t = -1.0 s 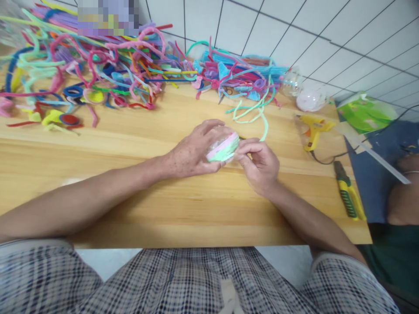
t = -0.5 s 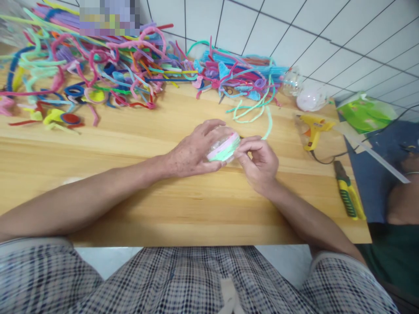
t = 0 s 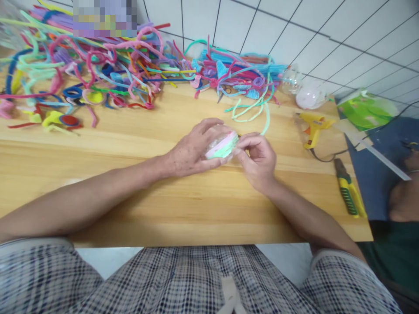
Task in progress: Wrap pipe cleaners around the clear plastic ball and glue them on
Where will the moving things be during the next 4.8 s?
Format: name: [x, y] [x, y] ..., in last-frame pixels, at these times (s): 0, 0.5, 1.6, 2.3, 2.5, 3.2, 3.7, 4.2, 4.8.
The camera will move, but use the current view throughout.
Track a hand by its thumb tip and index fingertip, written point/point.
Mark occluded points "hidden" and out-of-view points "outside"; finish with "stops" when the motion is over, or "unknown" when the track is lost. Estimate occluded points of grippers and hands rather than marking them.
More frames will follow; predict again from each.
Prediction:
mint green pipe cleaner: [266, 126] [264, 124] [253, 125] [253, 124] [253, 124] [254, 124] [254, 124] [262, 124] [261, 128]
left hand: [223, 163]/[236, 134] [221, 162]/[233, 132] [225, 165]/[234, 135] [225, 165]/[234, 135] [226, 165]/[232, 134] [225, 165]/[232, 132] [224, 166]/[234, 133] [219, 159]/[229, 129] [219, 156]/[229, 128]
right hand: [232, 148]/[236, 148] [234, 144]/[238, 142] [227, 156]/[235, 141] [228, 156]/[234, 136] [227, 157]/[236, 134] [225, 156]/[236, 133] [223, 154]/[235, 135] [236, 140]/[238, 138] [225, 150]/[231, 148]

